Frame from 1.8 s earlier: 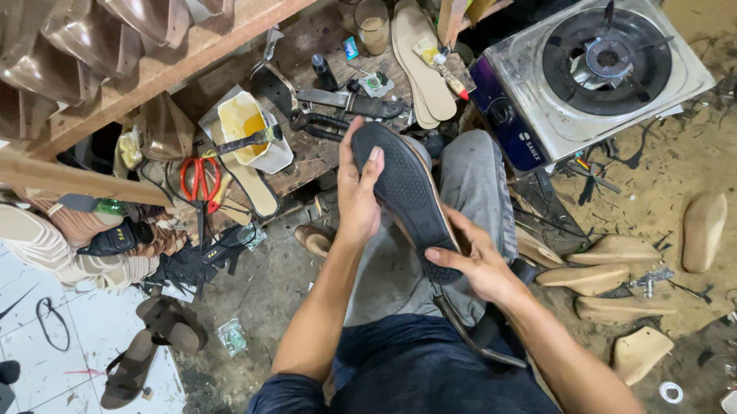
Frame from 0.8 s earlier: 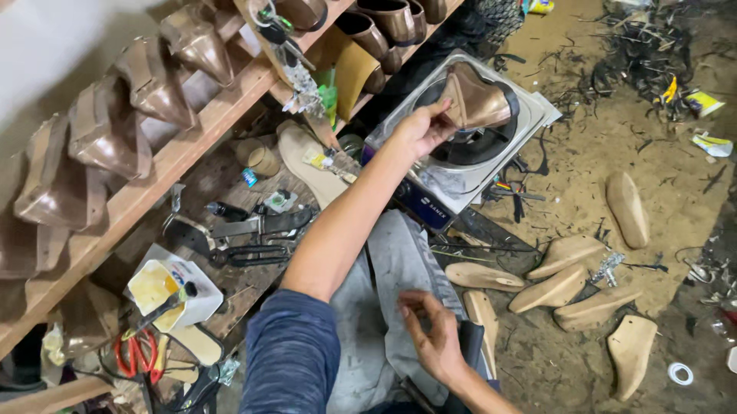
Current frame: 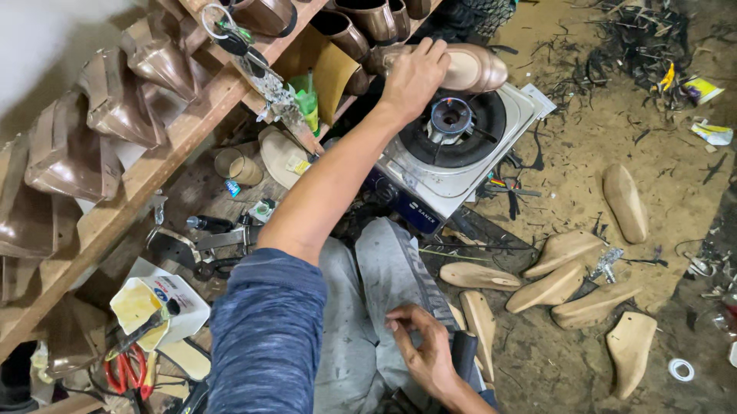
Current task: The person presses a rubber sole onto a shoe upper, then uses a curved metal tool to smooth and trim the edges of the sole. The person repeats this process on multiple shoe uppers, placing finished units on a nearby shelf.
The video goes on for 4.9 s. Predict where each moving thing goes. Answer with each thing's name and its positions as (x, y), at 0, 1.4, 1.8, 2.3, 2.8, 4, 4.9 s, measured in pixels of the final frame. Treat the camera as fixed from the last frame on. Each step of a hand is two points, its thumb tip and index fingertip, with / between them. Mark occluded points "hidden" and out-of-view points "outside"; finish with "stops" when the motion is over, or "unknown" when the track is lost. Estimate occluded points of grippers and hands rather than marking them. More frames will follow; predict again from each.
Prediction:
bronze shoe with black sole on a wooden last: (455, 69) (492, 99) (420, 239) (381, 349) (394, 364) (412, 378) (423, 376)
curved metal cobbler's hammer with black handle: (461, 362) (461, 362) (442, 381) (486, 376) (468, 334) (481, 323) (479, 291)
left hand: (437, 71)/(443, 62) (470, 95)/(479, 98) (375, 221)/(399, 189) (377, 348)/(346, 292) (364, 275)/(386, 272) (380, 272)/(420, 295) (395, 277)/(433, 298)
right hand: (396, 325)/(391, 316) (402, 313)/(397, 308) (434, 384)/(416, 370) (498, 394)/(469, 373) (439, 329)/(418, 323) (435, 311)/(423, 310) (424, 300)/(419, 290)

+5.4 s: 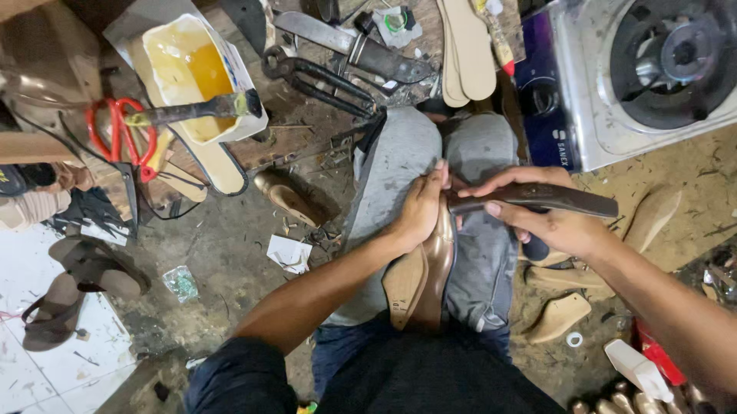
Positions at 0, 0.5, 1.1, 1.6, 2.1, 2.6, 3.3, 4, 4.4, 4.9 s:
bronze shoe with black sole on a wooden last: (421, 270) (499, 212) (470, 229) (464, 245) (463, 251) (464, 252) (448, 238) (453, 226) (449, 221) (451, 218)
curved metal cobbler's hammer with black handle: (533, 202) (557, 237) (576, 340) (561, 332) (553, 334) (551, 335) (588, 299) (540, 320) (534, 369) (539, 353)
left hand: (436, 164)/(450, 189) (544, 145)/(582, 158) (539, 196)/(544, 222) (533, 231)/(534, 251) (530, 241)/(530, 260) (533, 251)/(530, 267) (501, 232)/(526, 244) (475, 232)/(487, 216) (468, 237)/(456, 221) (474, 254)/(432, 217)
right hand: (491, 210)/(482, 199) (571, 254)/(565, 218) (544, 326)/(553, 304) (535, 318)/(536, 293) (545, 331)/(542, 298) (558, 344)/(558, 314) (549, 313)/(540, 278) (541, 330)/(530, 300) (512, 354)/(518, 334) (532, 341)/(520, 321)

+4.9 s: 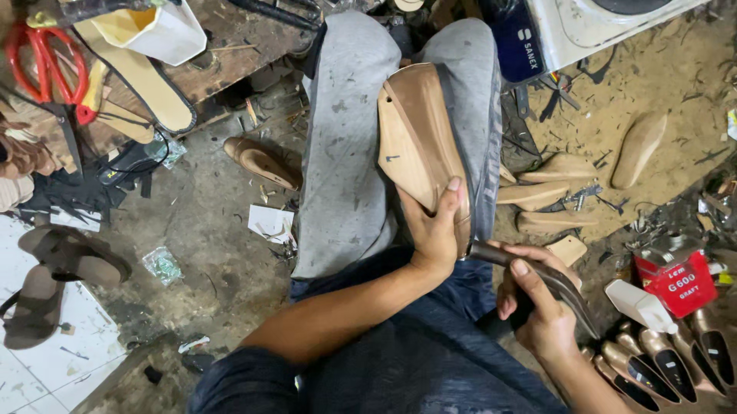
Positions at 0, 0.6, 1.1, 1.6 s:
curved metal cobbler's hammer with black handle: (532, 282) (539, 273) (544, 261) (539, 246)
left hand: (454, 184)/(408, 156) (456, 187)/(412, 162) (453, 194)/(407, 164) (450, 208)/(407, 178)
right hand: (522, 264)/(508, 248) (524, 252)/(513, 238) (514, 243)/(509, 229) (509, 224)/(501, 212)

